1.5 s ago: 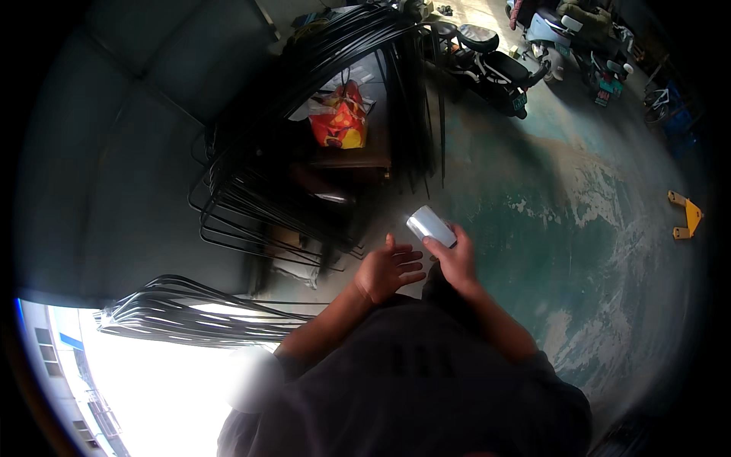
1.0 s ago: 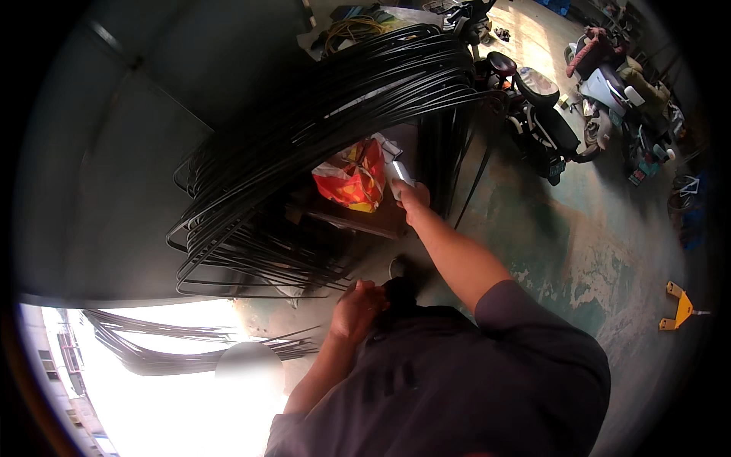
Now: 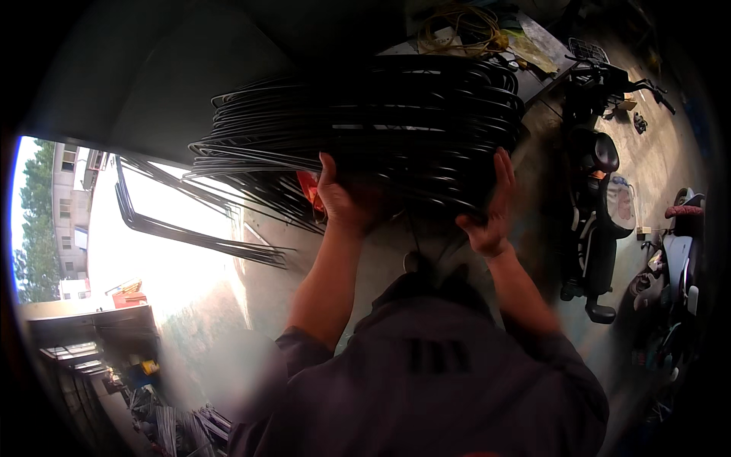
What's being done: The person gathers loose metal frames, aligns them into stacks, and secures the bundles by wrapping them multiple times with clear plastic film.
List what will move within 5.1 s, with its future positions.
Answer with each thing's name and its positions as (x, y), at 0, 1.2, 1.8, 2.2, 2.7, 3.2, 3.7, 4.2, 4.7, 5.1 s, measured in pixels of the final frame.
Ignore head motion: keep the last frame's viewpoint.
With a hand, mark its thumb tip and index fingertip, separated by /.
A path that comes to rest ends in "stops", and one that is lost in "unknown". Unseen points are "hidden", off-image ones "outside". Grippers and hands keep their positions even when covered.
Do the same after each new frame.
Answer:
bundle of black U-shaped metal frames: (371, 177) (361, 224) (370, 253) (351, 242) (362, 260) (360, 282) (355, 281) (352, 287) (351, 292) (352, 300)
left hand: (326, 154)/(355, 133) (392, 246)/(378, 234) (431, 271)/(421, 268) (361, 256)/(331, 266) (358, 283)/(351, 275) (368, 302)/(363, 288) (376, 291)/(365, 280) (374, 316)/(361, 301) stops
right hand: (457, 223)/(498, 155) (390, 215)/(374, 229) (380, 252)/(371, 262) (373, 247)/(369, 249) (383, 259)/(374, 258) (383, 272)/(375, 269) (378, 279)/(369, 271) (379, 278)/(372, 276) (378, 275)/(372, 270) (381, 272)/(370, 267)

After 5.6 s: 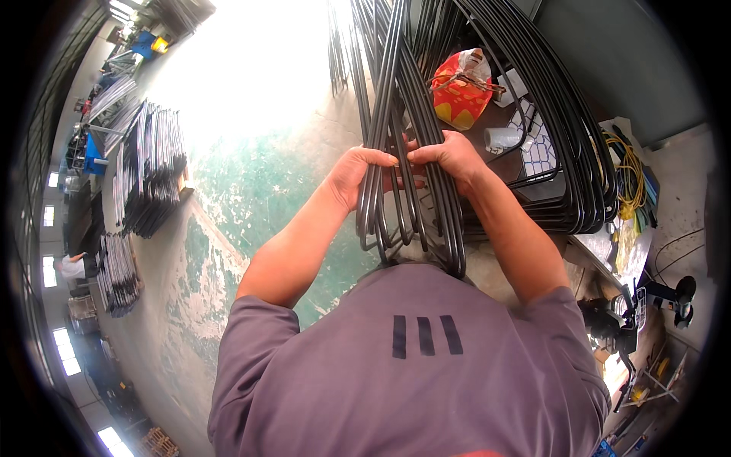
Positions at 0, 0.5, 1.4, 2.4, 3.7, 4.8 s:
bundle of black U-shaped metal frames: (391, 135) (357, 130) (357, 108) (336, 132) (282, 184) (325, 198)
left hand: (392, 157)/(412, 144) (367, 141)/(370, 135) (361, 154)/(356, 142) (348, 133)/(345, 121) (286, 165)/(282, 153) (325, 170)/(323, 173)
right hand: (413, 155)/(413, 145) (465, 151)/(472, 146) (351, 59)/(380, 52) (370, 108)/(382, 103) (525, 137)/(535, 128) (341, 239)/(342, 214)

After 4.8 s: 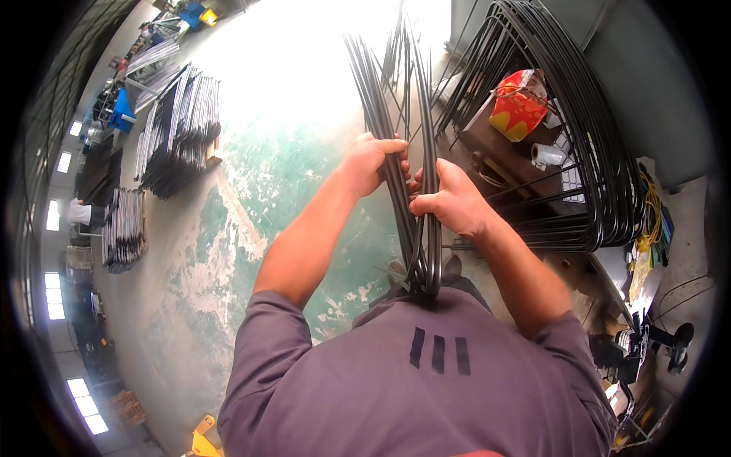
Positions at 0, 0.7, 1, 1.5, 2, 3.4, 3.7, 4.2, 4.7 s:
bundle of black U-shaped metal frames: (402, 166) (364, 185) (362, 184) (366, 188) (375, 186) (372, 186) (375, 181) (402, 179) (401, 186)
left hand: (404, 141)/(401, 143) (366, 179)/(373, 174) (361, 181)/(369, 177) (362, 189)/(372, 171) (376, 196)/(383, 186) (368, 197)/(377, 182) (371, 176)/(389, 177) (383, 134)/(406, 133) (350, 106)/(372, 105)
right hand: (416, 205)/(417, 183) (369, 218)/(372, 210) (372, 216)/(376, 208) (382, 218)/(378, 206) (389, 216)/(377, 197) (388, 210)/(379, 196) (380, 212)/(377, 198) (421, 302)/(432, 257) (455, 323)/(468, 289)

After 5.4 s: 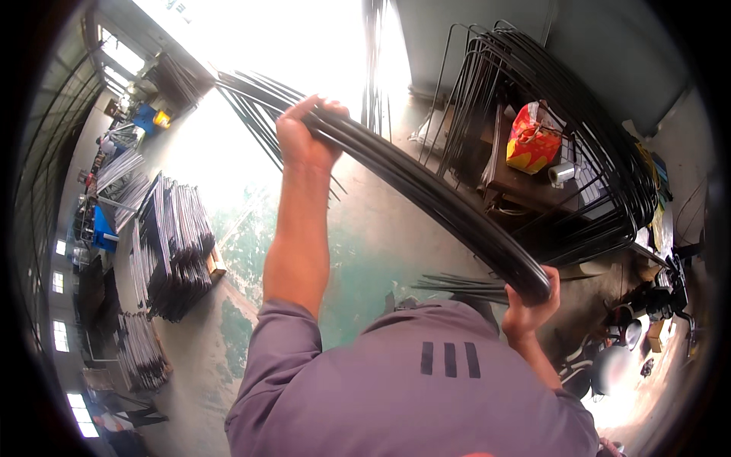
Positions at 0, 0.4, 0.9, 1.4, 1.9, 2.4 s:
bundle of black U-shaped metal frames: (405, 177) (361, 99) (338, 59) (366, 37) stops
left hand: (318, 96)/(316, 95) (285, 48)/(284, 48) (316, 39)/(315, 37) (367, 33)/(371, 35) (373, 39)/(382, 42) (364, 43)/(378, 51)
right hand: (511, 280)/(532, 266) (449, 175)/(468, 167) (396, 106)/(405, 97) (393, 78)/(402, 73) (398, 76)/(416, 70) (385, 78)/(410, 64)

